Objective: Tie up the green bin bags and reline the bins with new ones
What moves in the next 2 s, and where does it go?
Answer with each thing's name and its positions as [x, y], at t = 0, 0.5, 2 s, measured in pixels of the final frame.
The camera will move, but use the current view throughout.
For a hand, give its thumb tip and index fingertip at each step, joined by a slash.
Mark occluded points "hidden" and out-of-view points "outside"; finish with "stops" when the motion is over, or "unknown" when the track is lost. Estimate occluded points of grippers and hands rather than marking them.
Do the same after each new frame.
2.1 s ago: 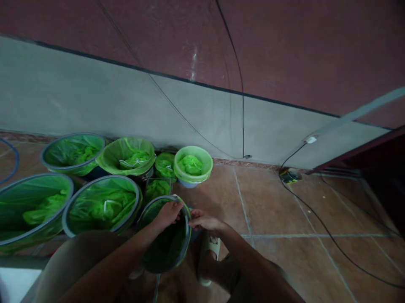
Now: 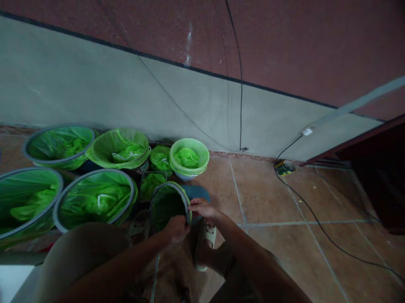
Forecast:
blue bin with grey rim and green liner: [174, 214] [173, 209] [174, 225]
left hand: [187, 227]/[186, 228] [183, 235]/[180, 229] [196, 232]/[194, 230]

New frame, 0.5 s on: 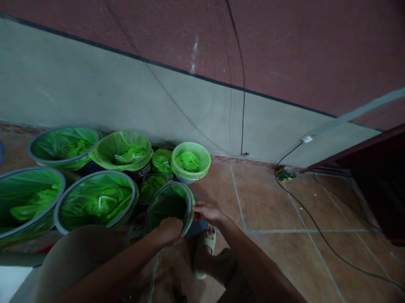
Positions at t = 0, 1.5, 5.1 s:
blue bin with grey rim and green liner: [174, 213] [175, 229] [189, 212]
left hand: [183, 239]/[181, 234] [197, 236]/[195, 235] [178, 187]/[178, 187]

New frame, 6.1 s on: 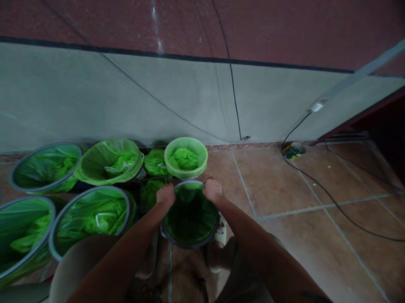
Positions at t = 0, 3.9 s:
left hand: [172, 193]/[172, 191] [177, 198]/[176, 198]

